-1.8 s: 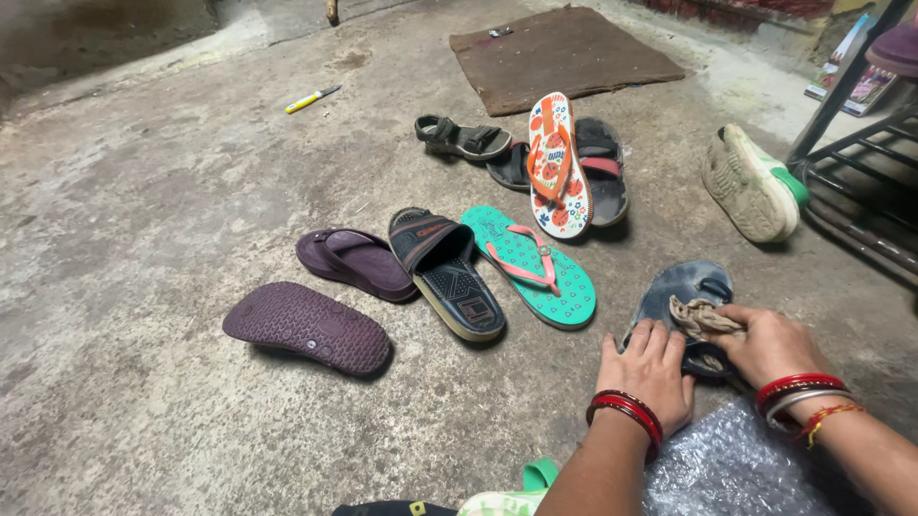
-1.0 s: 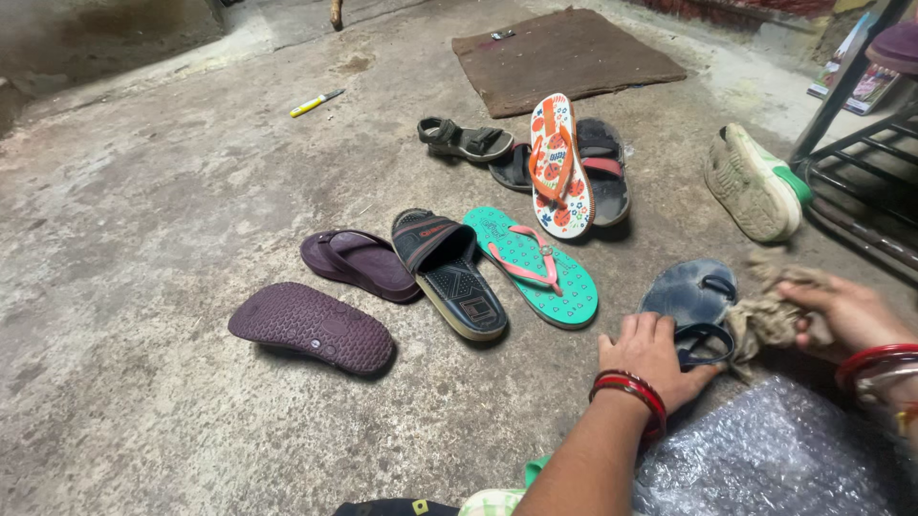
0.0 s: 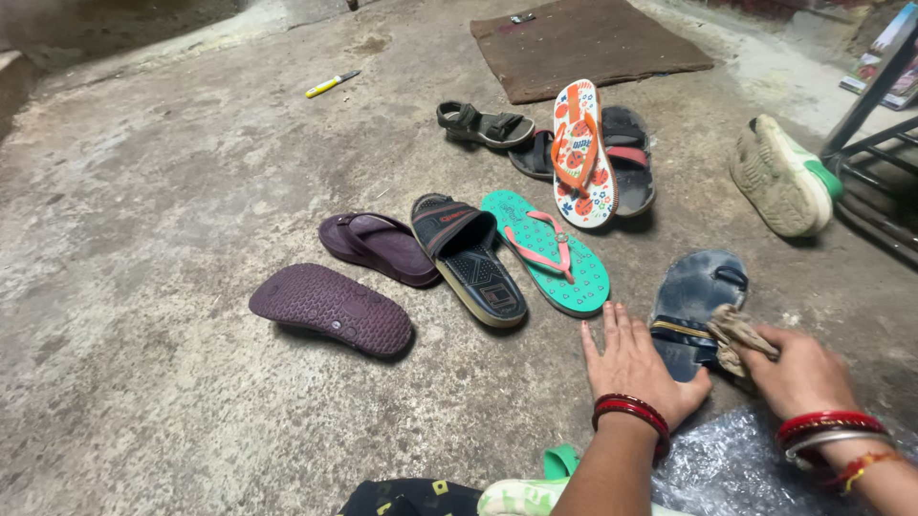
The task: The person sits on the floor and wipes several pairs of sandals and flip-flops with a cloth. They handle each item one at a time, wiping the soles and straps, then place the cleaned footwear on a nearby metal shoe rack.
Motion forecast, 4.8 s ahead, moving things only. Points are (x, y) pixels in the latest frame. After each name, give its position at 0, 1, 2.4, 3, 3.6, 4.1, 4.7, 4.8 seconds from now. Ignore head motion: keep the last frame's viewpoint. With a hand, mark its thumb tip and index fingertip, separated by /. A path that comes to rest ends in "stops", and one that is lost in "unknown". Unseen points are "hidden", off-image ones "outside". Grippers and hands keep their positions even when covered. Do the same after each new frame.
beige cloth rag: (739, 338) (727, 328) hidden hidden (827, 365) stops
dark blue toe-loop sandal: (693, 312) (695, 313) (701, 310) (708, 296) (889, 230) outside (912, 157) outside
left hand: (703, 372)/(627, 309) (710, 377)/(632, 321) (701, 316)/(670, 295) (680, 282)/(671, 270) (875, 204)/(858, 191) outside (913, 216)/(892, 198) (899, 229)/(874, 202)
right hand: (745, 352)/(756, 337) (701, 343)/(731, 321) (722, 348)/(744, 305) (725, 327)/(749, 300) (865, 304)/outside outside (880, 200)/(917, 171) (881, 203)/outside

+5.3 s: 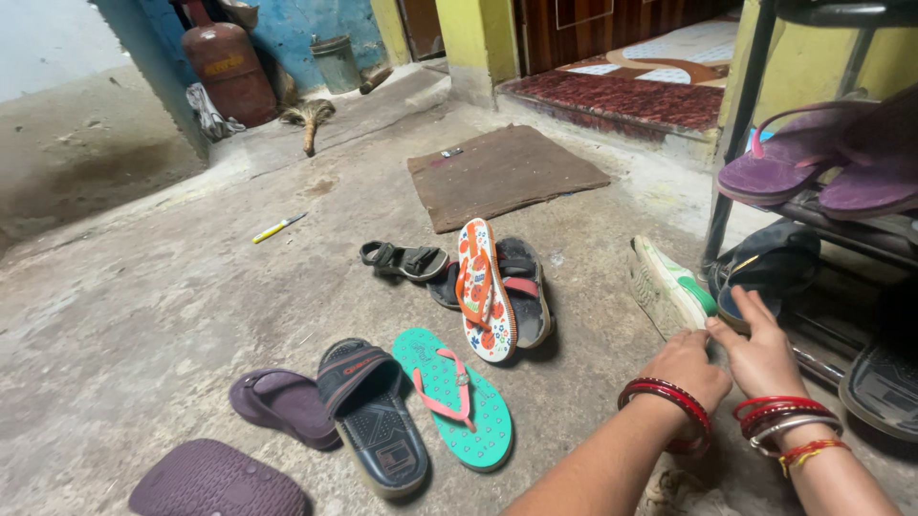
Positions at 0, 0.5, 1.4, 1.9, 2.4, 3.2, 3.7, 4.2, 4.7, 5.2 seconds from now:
dark blue toe-loop sandal: (767, 272) (745, 287) stops
purple flip-flop: (215, 483) (215, 483) (215, 483) (215, 483) (215, 483) (215, 483) (215, 483) outside (259, 459) (251, 467)
left hand: (721, 367)/(700, 326) (690, 429)/(670, 378) outside/(548, 508) (413, 507)/(406, 465) (351, 449)/(345, 418) (330, 404)/(322, 401) (248, 390)/(235, 378) (146, 501)/(85, 486) (186, 479)/(161, 455) (203, 480)/(176, 479)
right hand: (713, 321)/(739, 289) (684, 401)/(686, 371) outside/(635, 502) (502, 514)/(515, 457) (390, 424)/(401, 383) (394, 355)/(405, 335) (311, 383)/(321, 348) (295, 451)/(291, 406) (252, 466)/(253, 439) (243, 464)/(252, 402)

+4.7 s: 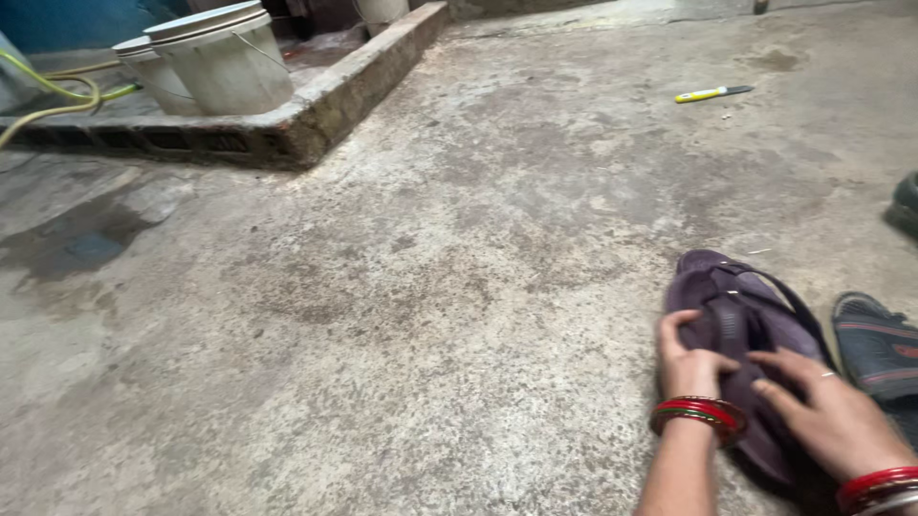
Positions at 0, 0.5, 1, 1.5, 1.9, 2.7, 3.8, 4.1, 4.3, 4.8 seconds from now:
purple flip-flop: (732, 373) (734, 378) (728, 378) (909, 370) hidden hidden hidden hidden hidden hidden
purple flip-flop: (782, 315) (785, 326) (779, 324) outside hidden hidden hidden hidden hidden hidden
left hand: (732, 366)/(697, 319) (737, 376)/(686, 346) (728, 380)/(687, 351) (847, 345)/(799, 301) outside outside outside outside outside outside
right hand: (760, 388)/(757, 356) (770, 386)/(809, 328) (772, 380)/(763, 338) (917, 386)/outside outside outside unknown

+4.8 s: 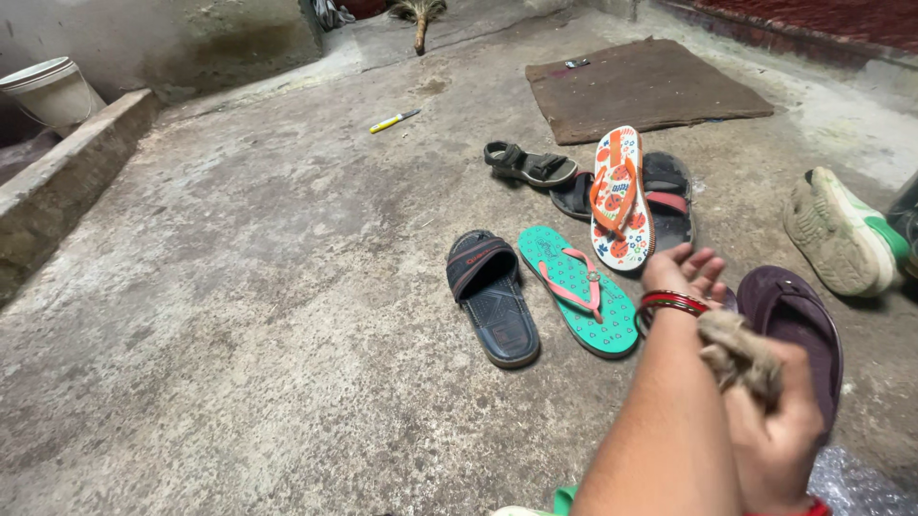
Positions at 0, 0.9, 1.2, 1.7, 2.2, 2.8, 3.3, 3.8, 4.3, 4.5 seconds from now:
beige cloth rag: (739, 354) (790, 357) (640, 394) (752, 376) (660, 372) (640, 392) (655, 346) (644, 424) (722, 378) (766, 370)
purple flip-flop: (720, 304) (720, 304) (720, 304) (664, 339) (648, 367) (653, 363) (655, 375) (680, 357) (685, 358) (691, 351)
left hand: (676, 252)/(688, 246) (801, 364)/(785, 315) (752, 393)/(759, 346) (733, 400)/(744, 357) (702, 465)/(638, 374) (661, 447)/(628, 408) (704, 477)/(628, 376) (676, 453)/(634, 375) (701, 456)/(647, 355) (715, 450)/(694, 386)
right hand: (737, 379)/(742, 343) (798, 312)/(797, 293) (692, 415)/(659, 386) (784, 341)/(767, 320) (672, 407)/(678, 390) (653, 425)/(664, 415) (680, 362)/(683, 337) (662, 446)/(666, 430) (746, 362)/(747, 354) (802, 340)/(798, 345)

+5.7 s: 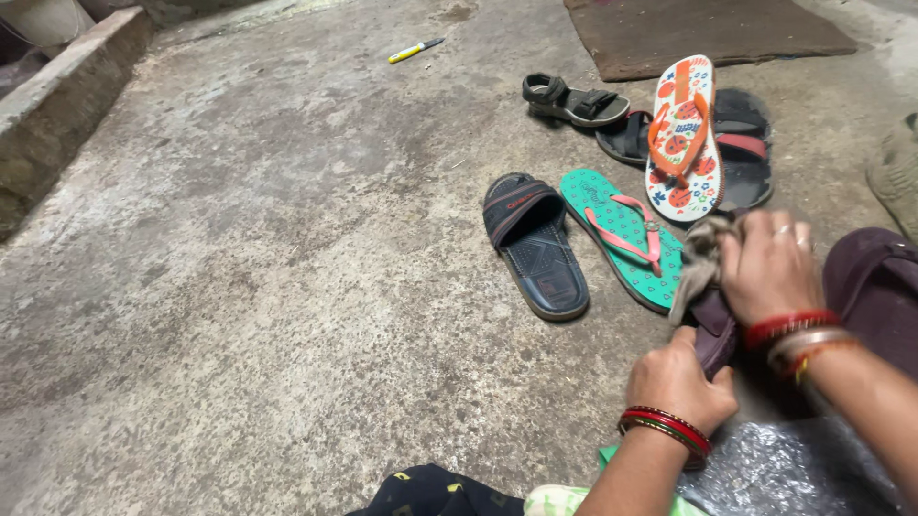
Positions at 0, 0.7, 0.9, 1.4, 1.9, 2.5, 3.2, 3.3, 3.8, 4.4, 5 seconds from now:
beige cloth rag: (703, 258) (714, 306) (719, 261) (736, 201) (752, 316) (778, 274) outside (916, 365) outside (774, 263) (754, 291)
purple flip-flop: (714, 318) (742, 282) (734, 305) (734, 293) (752, 286) (799, 344) (908, 297) (907, 303) (855, 300) (768, 326) (739, 319)
orange and white patterned flip-flop: (683, 138) (683, 138) (683, 138) (672, 139) (632, 158) stops
left hand: (725, 376)/(692, 349) (732, 373)/(704, 340) (727, 383)/(701, 350) (726, 380)/(701, 351) (734, 387)/(709, 341) (787, 401)/(769, 348) (786, 376)/(775, 324) (773, 364)/(768, 299) (875, 319)/(833, 247) (759, 346)/(725, 320) (727, 350)/(703, 305)
right hand: (725, 241)/(746, 232) (715, 328)/(739, 296) (735, 270)/(764, 251) (758, 199)/(770, 187) (769, 342)/(767, 316) (819, 276)/(808, 276) outside outside outside (823, 272)/(827, 281) (797, 286)/(807, 301)

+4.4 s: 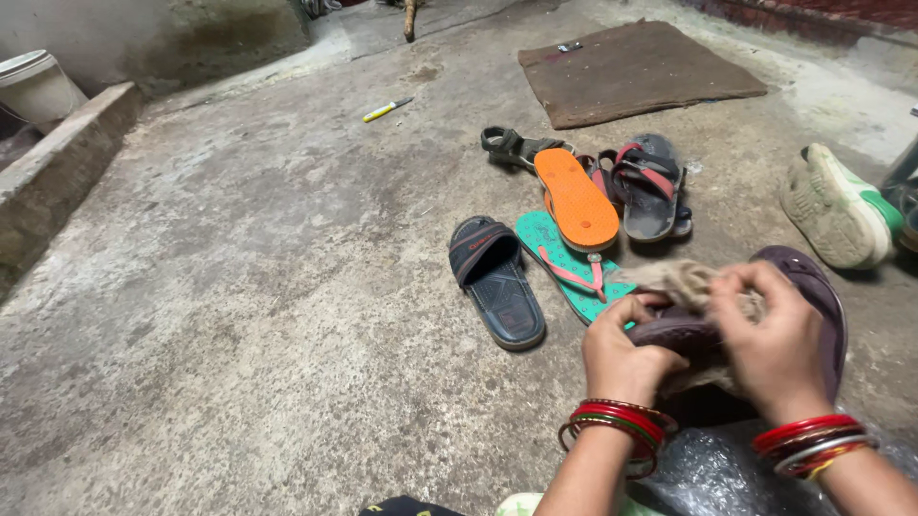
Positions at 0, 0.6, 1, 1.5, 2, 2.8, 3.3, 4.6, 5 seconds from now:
beige cloth rag: (686, 284) (672, 309) (724, 332) (766, 326) (774, 437) (732, 337) (674, 348) (713, 276) (683, 347)
purple flip-flop: (681, 338) (661, 334) (687, 341) (668, 333) (660, 325) (658, 331) (668, 330) (667, 340) (666, 342)
left hand: (677, 356)/(646, 336) (655, 363)/(631, 325) (665, 361)/(650, 344) (675, 435)/(653, 377) (644, 420)/(624, 355) (658, 396)/(637, 328) (663, 412)/(659, 362) stops
right hand: (723, 288)/(729, 296) (704, 302)/(715, 315) (736, 319)/(761, 305) (835, 253)/(820, 257) (643, 382)/(652, 359) (756, 284)/(772, 277) (671, 360)/(662, 342) (709, 273)/(715, 267) (681, 354)/(680, 340)

